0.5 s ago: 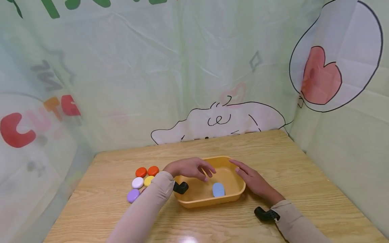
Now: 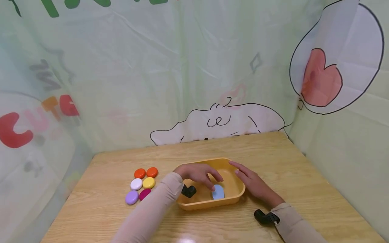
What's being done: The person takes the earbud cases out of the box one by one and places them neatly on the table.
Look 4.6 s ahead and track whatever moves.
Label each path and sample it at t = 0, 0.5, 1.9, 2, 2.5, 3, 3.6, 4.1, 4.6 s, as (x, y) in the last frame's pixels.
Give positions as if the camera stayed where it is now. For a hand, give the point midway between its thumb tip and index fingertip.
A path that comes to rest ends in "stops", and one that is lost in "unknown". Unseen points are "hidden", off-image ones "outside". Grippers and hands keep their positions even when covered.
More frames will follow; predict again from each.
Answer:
light blue earbud case: (218, 192) (218, 192) (216, 174) (214, 173) (191, 160) (170, 156) (152, 159) (148, 160) (147, 164)
left hand: (228, 185) (230, 191) (225, 175) (222, 174) (200, 161) (179, 157) (162, 158) (158, 159) (157, 165)

